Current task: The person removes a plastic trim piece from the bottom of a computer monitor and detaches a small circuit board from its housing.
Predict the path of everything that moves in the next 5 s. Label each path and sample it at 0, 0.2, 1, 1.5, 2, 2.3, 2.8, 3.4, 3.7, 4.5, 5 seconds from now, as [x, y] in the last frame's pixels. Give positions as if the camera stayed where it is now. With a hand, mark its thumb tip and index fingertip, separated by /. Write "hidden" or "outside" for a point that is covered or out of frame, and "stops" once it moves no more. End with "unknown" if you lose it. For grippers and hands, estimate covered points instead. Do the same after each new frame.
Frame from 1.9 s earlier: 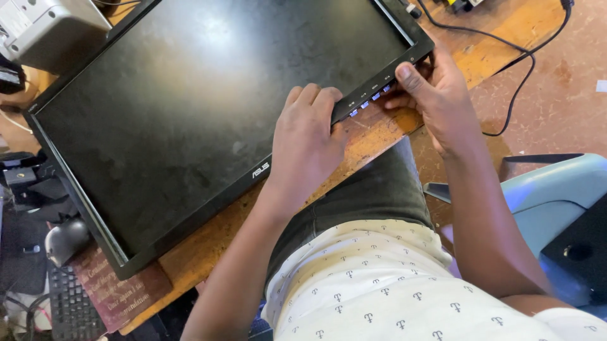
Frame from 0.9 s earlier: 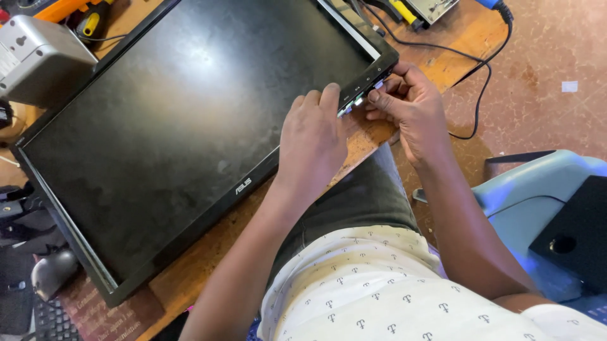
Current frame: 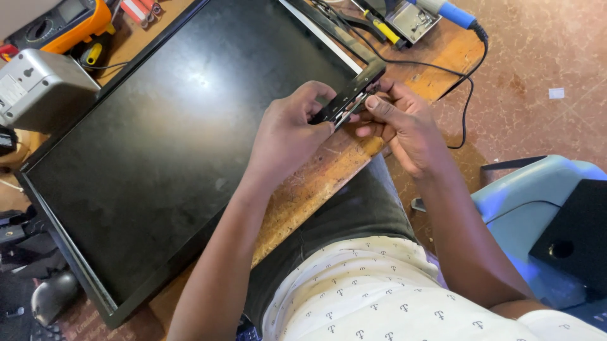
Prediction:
black ASUS monitor bezel frame: [197, 131] [186, 134] [186, 151] stops
green circuit board with black button strip: [351, 110] [352, 113] [361, 123] [358, 119] [356, 121] [353, 121] [358, 121] [356, 119] [355, 122] [358, 123] [363, 131]
left hand: [331, 132]/[336, 98] [343, 134]/[350, 108] [332, 152]/[345, 135] [328, 147]/[343, 135] [325, 150]/[338, 133] [326, 149]/[337, 131] [326, 148]/[339, 139] [325, 147]/[337, 135] [322, 147]/[335, 139] [335, 162]/[341, 128] [334, 165]/[332, 152]
right hand: [369, 100]/[366, 89] [380, 105]/[376, 96] [371, 113]/[379, 89] [370, 112]/[382, 83] [372, 112]/[379, 90] [368, 113]/[377, 93] [368, 112]/[384, 93] [365, 110]/[375, 89] [366, 110]/[376, 90] [370, 108]/[369, 100] [393, 115]/[380, 104]

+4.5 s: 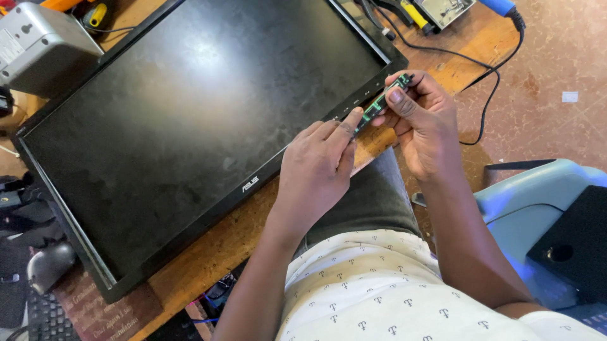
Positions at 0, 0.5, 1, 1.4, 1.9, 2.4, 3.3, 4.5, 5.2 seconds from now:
black ASUS monitor bezel frame: [205, 119] [205, 119] [205, 119] [205, 119] [205, 119] [205, 119] [205, 119] [231, 115] [232, 111]
green circuit board with black button strip: [377, 106] [381, 115] [378, 110] [375, 111] [376, 113] [378, 115] [378, 124] [376, 120] [373, 88]
left hand: [349, 145]/[360, 110] [348, 148]/[347, 135] [332, 151]/[326, 130] [334, 151]/[332, 137] [338, 151]/[333, 143] [330, 156]/[327, 144] [328, 154]/[326, 139] [334, 133]/[332, 118] [325, 124]/[333, 104]
right hand: [391, 91]/[390, 82] [414, 101]/[401, 88] [419, 86]/[410, 80] [417, 86]/[408, 80] [385, 116]/[377, 100] [377, 122]/[369, 114] [376, 126]/[372, 122] [378, 111]/[371, 115] [371, 101]/[372, 90]

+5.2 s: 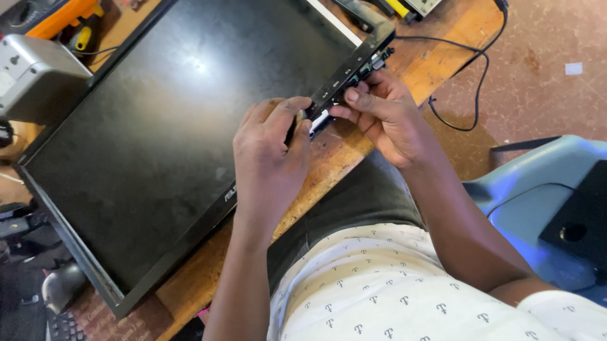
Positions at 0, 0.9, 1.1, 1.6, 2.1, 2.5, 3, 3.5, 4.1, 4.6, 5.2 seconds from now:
black ASUS monitor bezel frame: [199, 118] [196, 116] [197, 116] [198, 115] [201, 118] [202, 118] [204, 121] [205, 124] [203, 128] stops
green circuit board with black button strip: [353, 81] [340, 92] [341, 92] [341, 94] [347, 92] [348, 87] [347, 91] [355, 92] [357, 95] stops
left hand: [305, 121]/[309, 101] [300, 120]/[305, 105] [300, 119]/[303, 103] [302, 121]/[308, 105] [302, 119]/[306, 103] [302, 123]/[309, 108] [304, 125]/[312, 109] [320, 120]/[320, 86] [315, 113]/[320, 86] [319, 110]/[320, 89] [321, 109]/[324, 84]
right hand: [352, 94]/[352, 83] [342, 97]/[337, 75] [348, 91]/[345, 71] [343, 94]/[350, 79] [341, 97]/[347, 80] [353, 88]/[356, 70] [353, 90]/[354, 72] [358, 84]/[354, 53] [382, 64]/[371, 64] [380, 73]/[378, 71] [384, 58]/[383, 68]

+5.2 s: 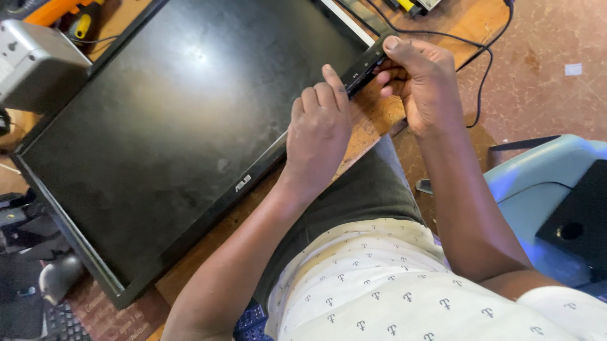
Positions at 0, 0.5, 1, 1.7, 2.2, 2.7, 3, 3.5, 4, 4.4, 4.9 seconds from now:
black ASUS monitor bezel frame: [201, 114] [196, 109] [199, 107] [201, 103] [202, 103] [204, 97] [206, 99] [206, 99] [207, 101] [204, 100] [202, 105]
green circuit board with black button strip: [360, 81] [354, 81] [348, 82] [347, 82] [343, 86] [348, 78] [347, 80] [343, 82] [348, 82] [343, 83] [342, 89]
left hand: [322, 93]/[325, 68] [338, 62]/[326, 86] [370, 52]/[363, 77] [354, 69]/[348, 90] [349, 68]/[349, 85] [350, 57]/[356, 73] [354, 54]/[362, 69] [347, 60]/[351, 75] [340, 72]/[340, 90] [316, 83]/[327, 88] [295, 131]/[307, 108]
right hand: [386, 41]/[384, 52] [385, 39]/[381, 51] [380, 39]/[384, 62] [381, 31]/[390, 53] [367, 39]/[374, 62] [382, 44]/[374, 43] [381, 45]/[377, 41] [370, 58]/[368, 46] [359, 68]/[363, 39] [365, 64]/[366, 42] [383, 62]/[377, 56]

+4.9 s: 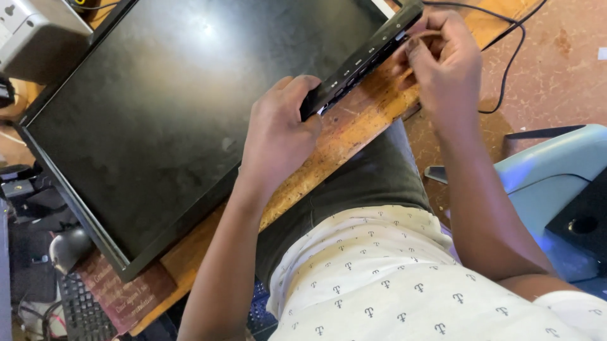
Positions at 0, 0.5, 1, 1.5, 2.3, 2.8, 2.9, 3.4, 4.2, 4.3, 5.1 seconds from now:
left hand: [309, 118]/[324, 94] [310, 115]/[317, 85] [311, 115]/[319, 83] [312, 113]/[316, 78] [315, 115]/[318, 79] [316, 112]/[321, 77] [316, 113]/[323, 78] [314, 120]/[324, 83] stops
right hand: [411, 44]/[405, 37] [311, 117]/[320, 109] [324, 119]/[328, 111] [320, 116]/[334, 110] [323, 111]/[335, 108] [319, 120]/[324, 117] [324, 115]/[328, 111] [329, 115]/[331, 107] [332, 108]/[334, 105] [333, 108]/[334, 104] [332, 136]/[331, 131]

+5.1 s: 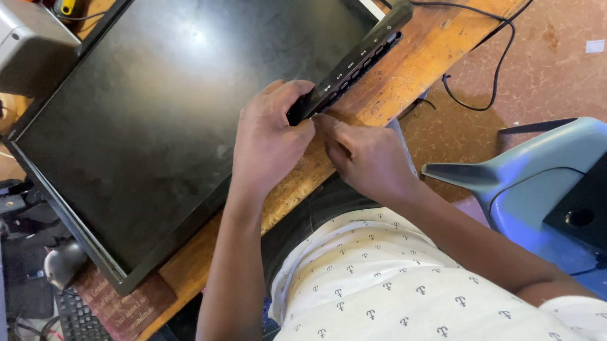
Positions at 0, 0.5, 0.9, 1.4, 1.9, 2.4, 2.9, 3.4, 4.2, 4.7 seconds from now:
black ASUS monitor bezel frame: [201, 95] [202, 91] [201, 96] [198, 96] [196, 105] [188, 119] [187, 111] [191, 112] [202, 108] [200, 112]
green circuit board with black button strip: [357, 74] [355, 75] [355, 80] [353, 84] [358, 94] [358, 94] [358, 94] [358, 94] [358, 80] [354, 80]
left hand: [301, 124]/[316, 88] [303, 123]/[321, 97] [304, 127]/[321, 103] [300, 130]/[321, 104] [259, 210]/[263, 197] [109, 304]/[110, 288] [98, 300]/[96, 283] [87, 301]/[91, 285] [102, 289]/[105, 274] [284, 151]/[263, 117]
right hand: [323, 138]/[322, 133] [405, 59]/[399, 47] [408, 49]/[395, 52] [413, 50]/[396, 29] [396, 93]/[382, 73] [406, 61]/[397, 51] [421, 56]/[402, 52] [425, 58]/[410, 43] [416, 2]/[406, 10] [407, 9]/[408, 12]

